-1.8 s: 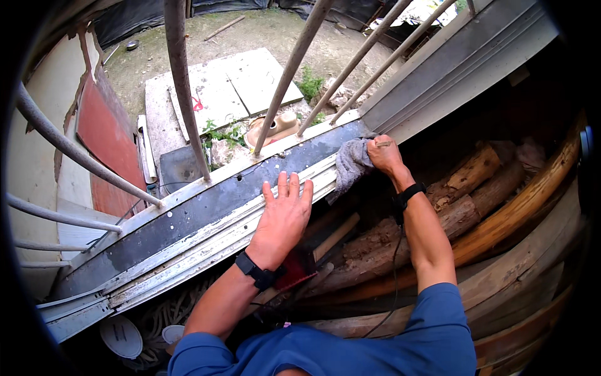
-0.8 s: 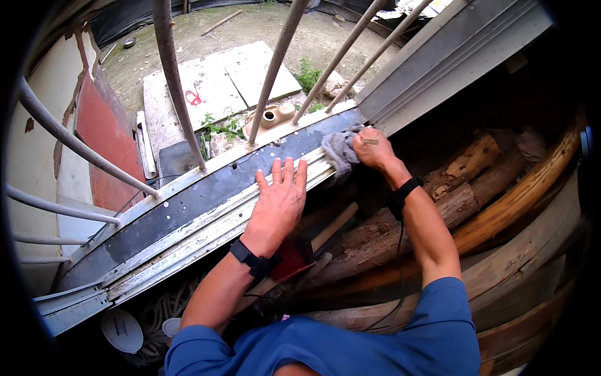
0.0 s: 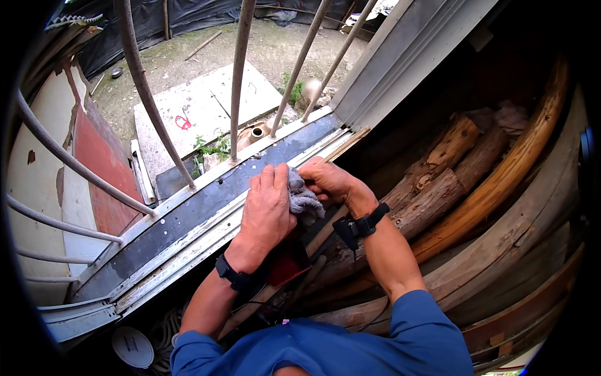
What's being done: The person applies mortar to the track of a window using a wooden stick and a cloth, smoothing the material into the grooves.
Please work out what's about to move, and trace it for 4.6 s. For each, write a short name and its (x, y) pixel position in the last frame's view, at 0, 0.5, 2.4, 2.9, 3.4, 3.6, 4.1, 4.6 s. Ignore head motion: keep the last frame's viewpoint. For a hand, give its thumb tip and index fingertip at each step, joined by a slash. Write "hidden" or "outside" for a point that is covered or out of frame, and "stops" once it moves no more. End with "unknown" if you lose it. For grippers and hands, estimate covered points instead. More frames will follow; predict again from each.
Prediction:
gray cloth rag: (301, 196) (295, 144) (296, 150) (309, 149) (317, 153) (301, 157) (268, 181) (213, 216)
thin flat wooden stick: (336, 153) (359, 155) (368, 151) (376, 135) (373, 143) (350, 152) (297, 207) (228, 251)
left hand: (286, 202)/(284, 165) (277, 134)/(301, 130) (333, 168)/(337, 142) (330, 175)/(329, 149) (173, 264)/(151, 249) (175, 258)/(153, 245) (177, 251)/(159, 242) (180, 252)/(164, 243)
right hand: (299, 174)/(309, 184) (352, 128)/(338, 136) (361, 139)/(361, 145) (364, 132)/(365, 137) (360, 141)/(364, 148) (328, 156)/(334, 172) (264, 212)/(265, 227) (196, 260)/(201, 276)

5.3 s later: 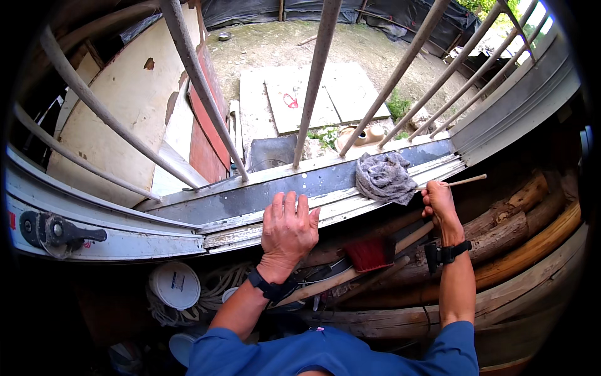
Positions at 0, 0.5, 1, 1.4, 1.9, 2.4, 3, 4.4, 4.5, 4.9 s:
gray cloth rag: (384, 178) (363, 184) (358, 183) (396, 174) (404, 173) (420, 169) (425, 167) (421, 164) (422, 161) (411, 167)
thin flat wooden stick: (449, 184) (376, 213) (399, 193) (437, 181) (443, 174) (460, 167) (473, 163) (435, 176) (420, 179) (431, 174)
left hand: (316, 212)/(302, 198) (312, 211)/(303, 190) (305, 212)/(297, 191) (306, 213)/(295, 194) (295, 209)/(286, 193) (291, 223)/(281, 204) (300, 217)/(294, 206) (297, 215)/(288, 203) (294, 215)/(286, 204) (292, 216)/(285, 205)
right hand: (428, 185)/(424, 193) (340, 214)/(335, 229) (378, 197)/(379, 210) (436, 178)/(439, 183) (444, 176)/(445, 178) (461, 164)/(462, 171) (471, 155)/(467, 162) (432, 171)/(435, 177) (420, 173)/(423, 180) (433, 170)/(434, 175)

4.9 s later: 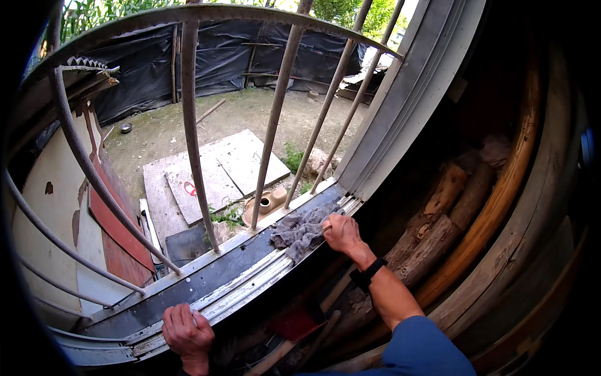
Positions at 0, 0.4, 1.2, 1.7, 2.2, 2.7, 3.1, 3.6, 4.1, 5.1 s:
gray cloth rag: (301, 230) (300, 228) (322, 225) (313, 226) (312, 225) (290, 243) (287, 245) (303, 239) (311, 227) (315, 222)
thin flat wooden stick: (326, 228) (316, 232) (363, 199) (357, 212) (346, 230) (289, 289) (325, 247) (378, 198) (371, 227) (353, 182)
left hand: (196, 315)/(187, 307) (196, 314)/(188, 306) (194, 319)/(185, 309) (192, 317)/(185, 304) (192, 321)/(184, 309) (201, 323)/(192, 311) (196, 324)/(189, 313) (196, 327)/(185, 315) (190, 316)/(185, 307) (191, 317)/(183, 308)
right hand: (325, 225)/(330, 228) (314, 233)/(319, 233) (356, 196)/(360, 203) (351, 204)/(354, 209) (337, 222)/(341, 227) (281, 277)/(286, 281) (305, 255)/(309, 260) (368, 197)/(364, 207) (363, 212)/(360, 216) (349, 184)/(354, 189)

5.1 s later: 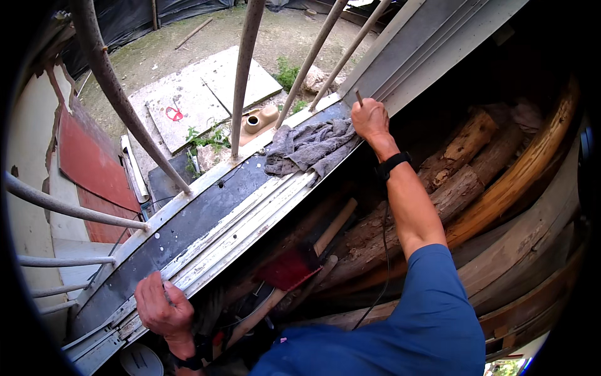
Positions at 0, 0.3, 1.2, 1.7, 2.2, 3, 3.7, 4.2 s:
gray cloth rag: (311, 147) (304, 147) (229, 218) (177, 246) (140, 285) (134, 291) (171, 240) (247, 179)
thin flat wooden stick: (361, 102) (350, 138) (274, 208) (202, 244) (135, 298) (200, 319) (466, 317) (467, 315)
left hand: (165, 285)/(155, 274) (169, 279)/(160, 269) (179, 276)/(172, 271) (166, 339)/(159, 332) (162, 355)/(155, 350) (142, 317)/(128, 302) (187, 262)/(187, 254) (258, 197)/(258, 195)
right hand: (356, 104)/(361, 111) (336, 133)/(339, 141) (245, 209)/(247, 229) (183, 253)/(190, 270) (122, 305)/(130, 319) (179, 311)/(180, 325) (469, 312)/(467, 301) (463, 315)/(463, 308)

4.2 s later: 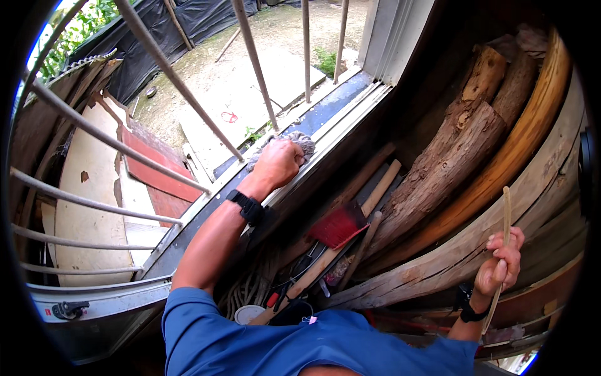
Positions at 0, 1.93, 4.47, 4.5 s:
gray cloth rag: (286, 146) (337, 111) (194, 308) (192, 306)
thin flat wooden stick: (502, 261) (495, 262) (200, 269) (198, 270)
left hand: (297, 159)/(298, 158) (288, 56)/(309, 20) (214, 324)/(200, 311) (212, 323)/(199, 311)
right hand: (498, 262)/(498, 253) (496, 254)/(491, 251) (189, 272)/(189, 265) (185, 273)/(186, 264)

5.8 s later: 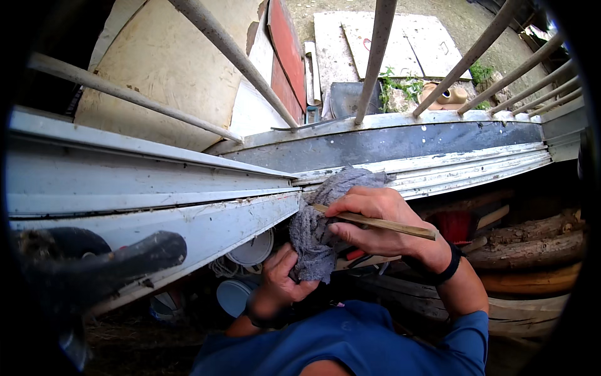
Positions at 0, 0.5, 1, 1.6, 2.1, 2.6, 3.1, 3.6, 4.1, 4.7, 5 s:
gray cloth rag: (324, 218) (326, 217) (358, 211) (332, 214) (334, 214) (373, 206) (329, 206) (337, 221) (378, 204) (430, 192) (377, 206)
thin flat wooden stick: (373, 222) (369, 230) (427, 223) (369, 228) (362, 206) (438, 187) (374, 209) (353, 204) (448, 180) (484, 184) (415, 183)
left hand: (319, 272)/(312, 247) (324, 264)/(317, 246) (351, 256)/(344, 237) (332, 261)/(328, 239) (339, 256)/(331, 238) (366, 258)/(358, 241) (339, 252)/(333, 234) (342, 258)/(332, 242) (362, 245)/(358, 207) (423, 243)/(430, 208) (369, 246)/(371, 215)
right hand: (337, 227)/(333, 215) (328, 222)/(326, 214) (395, 216)/(382, 207) (338, 224)/(326, 217) (330, 210)/(327, 211) (405, 197)/(394, 196) (345, 205)/(336, 206) (327, 206)/(322, 207) (412, 188)/(413, 192) (450, 183)/(440, 189) (387, 187)/(389, 192)

